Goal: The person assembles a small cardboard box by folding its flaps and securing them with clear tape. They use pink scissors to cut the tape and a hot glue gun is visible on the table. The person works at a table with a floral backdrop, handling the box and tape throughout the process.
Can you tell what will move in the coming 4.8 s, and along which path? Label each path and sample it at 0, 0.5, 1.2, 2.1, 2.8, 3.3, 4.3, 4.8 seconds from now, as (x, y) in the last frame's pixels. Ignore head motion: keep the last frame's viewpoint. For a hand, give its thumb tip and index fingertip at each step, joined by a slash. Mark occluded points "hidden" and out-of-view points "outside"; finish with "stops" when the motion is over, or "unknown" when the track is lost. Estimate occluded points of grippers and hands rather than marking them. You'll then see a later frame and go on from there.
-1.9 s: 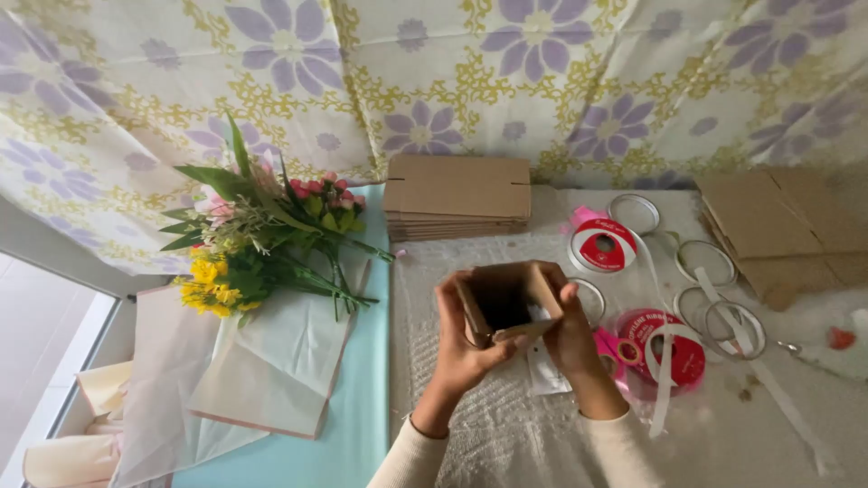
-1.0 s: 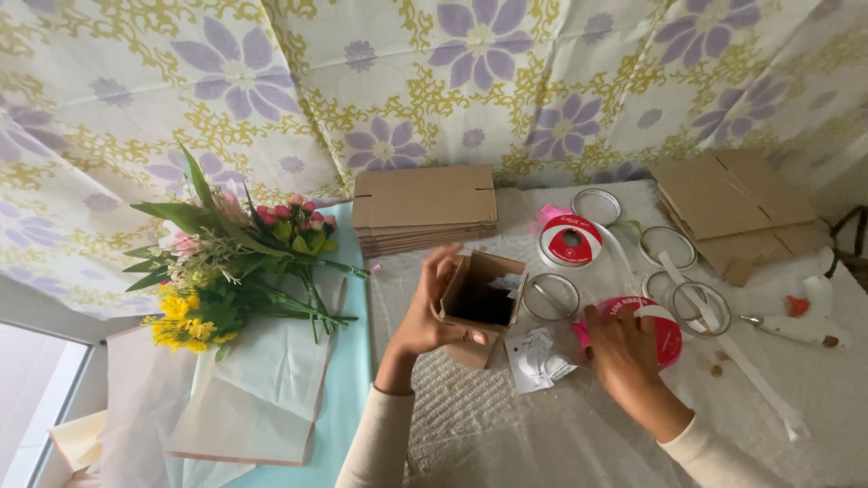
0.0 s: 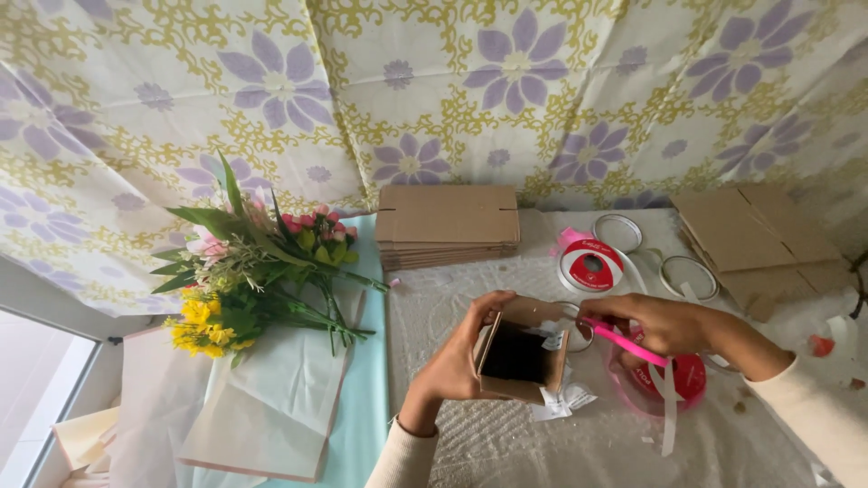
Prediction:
pink scissors: (605, 332) (601, 334) (601, 332) (598, 330) (588, 331) (593, 332) (571, 319) (577, 321)
left hand: (521, 399)/(511, 294) (522, 398)/(515, 294) (490, 326)/(511, 300) (502, 310)/(513, 312) (526, 416)/(502, 292) (519, 407)/(504, 306) (506, 363)/(512, 337) (540, 396)/(490, 332)
right hand: (629, 360)/(586, 337) (608, 370)/(581, 347) (599, 358)/(626, 345) (611, 339)/(629, 344) (613, 345)/(624, 345) (598, 353)/(607, 350) (586, 361)/(577, 333) (617, 336)/(579, 316)

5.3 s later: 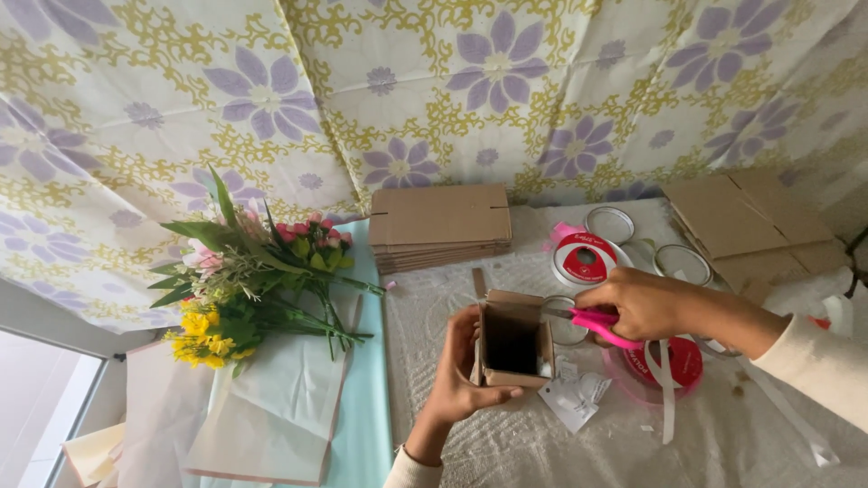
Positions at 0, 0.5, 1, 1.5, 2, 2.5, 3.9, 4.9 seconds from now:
small cardboard box: (513, 343) (520, 346) (523, 351) (507, 354) (488, 351) (493, 353) (492, 366) (503, 367)
pink scissors: (580, 317) (583, 322) (573, 320) (542, 293) (565, 309) (573, 322) (575, 335) (578, 326)
left hand: (518, 393)/(484, 311) (520, 397)/(495, 311) (522, 400)/(499, 316) (490, 371)/(499, 321) (492, 377)/(466, 289) (495, 382)/(474, 298) (491, 400)/(469, 319) (492, 400)/(474, 332)
right hand: (593, 325)/(614, 328) (595, 330)/(619, 333) (592, 328)/(610, 334) (535, 329)/(527, 310) (585, 373)/(569, 326) (593, 386)/(584, 336) (587, 378)/(585, 354) (579, 375)/(585, 354)

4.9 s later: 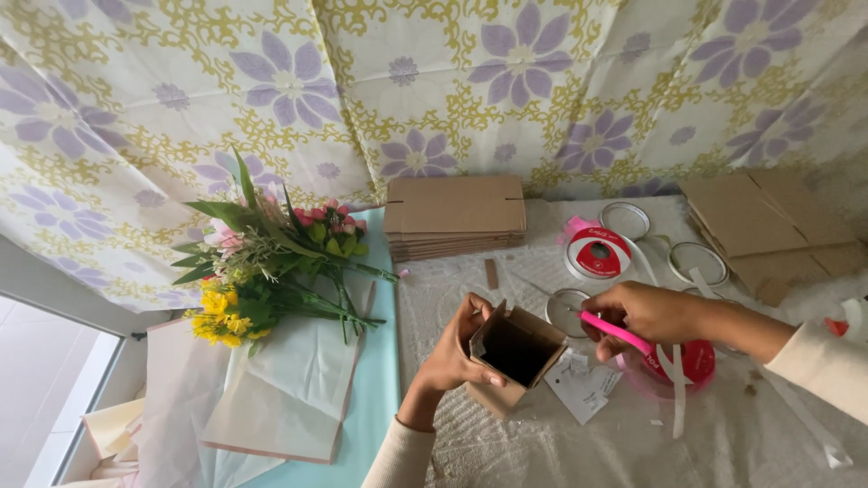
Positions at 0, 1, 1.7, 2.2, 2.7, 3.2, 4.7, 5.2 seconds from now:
small cardboard box: (514, 355) (509, 369) (512, 367) (513, 368) (513, 367) (513, 367) (528, 391) (499, 332)
pink scissors: (590, 319) (567, 315) (577, 317) (581, 321) (581, 320) (581, 318) (560, 335) (585, 323)
left hand: (503, 387)/(486, 321) (476, 337)/(530, 309) (483, 338)/(535, 304) (486, 341)/(537, 307) (482, 337)/(531, 305) (493, 338)/(525, 309) (507, 380)/(535, 346) (496, 361)/(495, 285)
right hand: (590, 367)/(596, 346) (592, 380)/(568, 325) (594, 377)/(578, 327) (593, 381)/(578, 334) (600, 374)/(592, 331) (594, 356)/(592, 329) (589, 370)/(583, 345) (591, 353)/(595, 322)

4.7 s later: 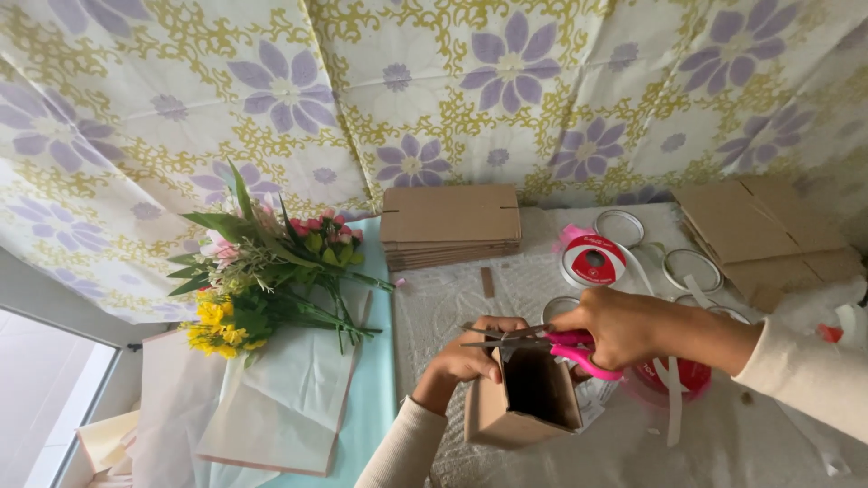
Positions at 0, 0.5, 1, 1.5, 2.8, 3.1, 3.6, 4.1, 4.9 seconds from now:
small cardboard box: (523, 396) (495, 338) (499, 339) (494, 318) (495, 318) (501, 328) (497, 338) stops
pink scissors: (556, 340) (581, 329) (548, 337) (553, 326) hidden hidden hidden (558, 344) (558, 344)
left hand: (503, 385)/(530, 351) (492, 366)/(491, 292) (512, 359)/(486, 291) (509, 357)/(478, 277) (497, 360)/(480, 313) (498, 342)/(475, 326) (488, 334)/(487, 318) (480, 333)/(488, 297) (460, 299)/(489, 300)
right hand: (585, 375)/(578, 351) (588, 359)/(591, 327) (558, 345)/(550, 328) (556, 335)/(561, 332) (484, 311)/(480, 282) (540, 289)/(489, 298) (526, 309)/(487, 308) (501, 350)/(508, 298) (492, 345)/(491, 310)

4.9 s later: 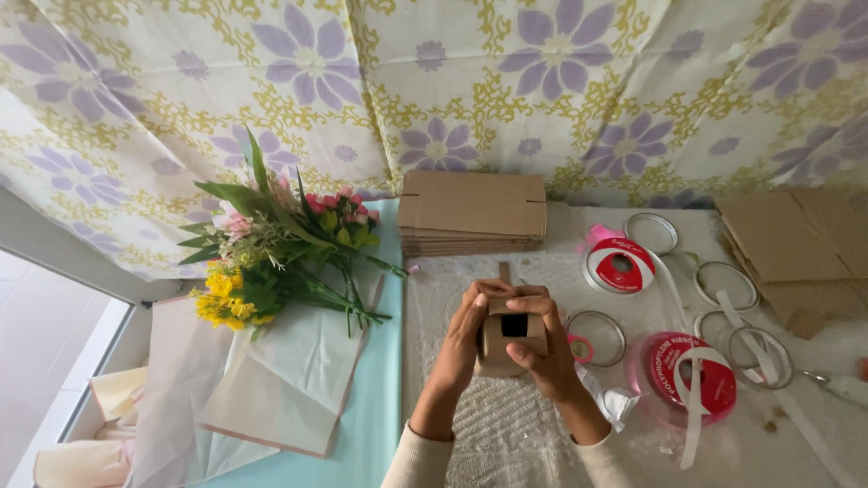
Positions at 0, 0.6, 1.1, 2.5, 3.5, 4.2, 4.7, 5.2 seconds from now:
small cardboard box: (510, 335) (507, 333) (476, 306) stops
pink scissors: (579, 347) (579, 347) (557, 332) (664, 309) (629, 333) (666, 323) (666, 314) (676, 306)
clear tape roll: (595, 339) (595, 339) (595, 339) (595, 339) (606, 317) (601, 318) (596, 308) (610, 305)
left hand: (483, 296)/(512, 299) (472, 287)/(514, 295) (432, 258)/(467, 259) (578, 311)/(572, 286) (600, 327)/(605, 325) (611, 334)/(594, 286) (607, 335)/(586, 292) (603, 323)/(598, 313)
right hand: (511, 346)/(512, 309) (506, 344)/(509, 291) (548, 338)/(557, 327) (642, 328)/(633, 297) (580, 352)/(626, 299) (596, 350)/(635, 298) (611, 320)/(649, 309) (615, 308)/(658, 299)

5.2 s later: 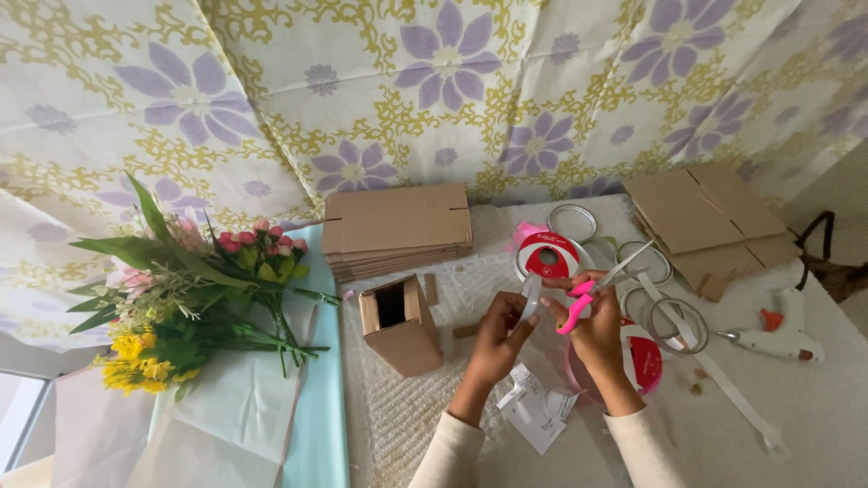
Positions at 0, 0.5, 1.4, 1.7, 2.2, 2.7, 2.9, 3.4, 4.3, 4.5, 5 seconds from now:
pink scissors: (587, 293) (571, 282) (568, 269) (583, 272) (587, 348) (579, 340) (579, 340) (578, 337) (538, 321) (541, 324) (583, 361)
clear tape roll: (530, 301) (522, 304) (520, 326) (521, 335) (519, 355) (512, 356) (510, 357) (510, 360) (512, 354) (517, 362) (517, 381)
left hand: (534, 317)/(527, 308) (541, 324)/(529, 308) (546, 343)/(535, 300) (542, 350)/(535, 294) (540, 357)/(542, 299) (538, 339)/(539, 297) (540, 340)/(540, 297) (522, 331)/(526, 283) (516, 310)/(469, 264) (528, 337)/(472, 253) (532, 364)/(478, 258)
right hand: (539, 303)/(574, 288) (539, 299)/(564, 274) (533, 295)/(558, 266) (549, 285)/(566, 261) (597, 391)/(598, 366) (588, 398)/(593, 373) (587, 392)/(586, 367) (588, 384)/(587, 363) (515, 338)/(525, 328) (517, 334)/(524, 329) (580, 404)/(590, 386)

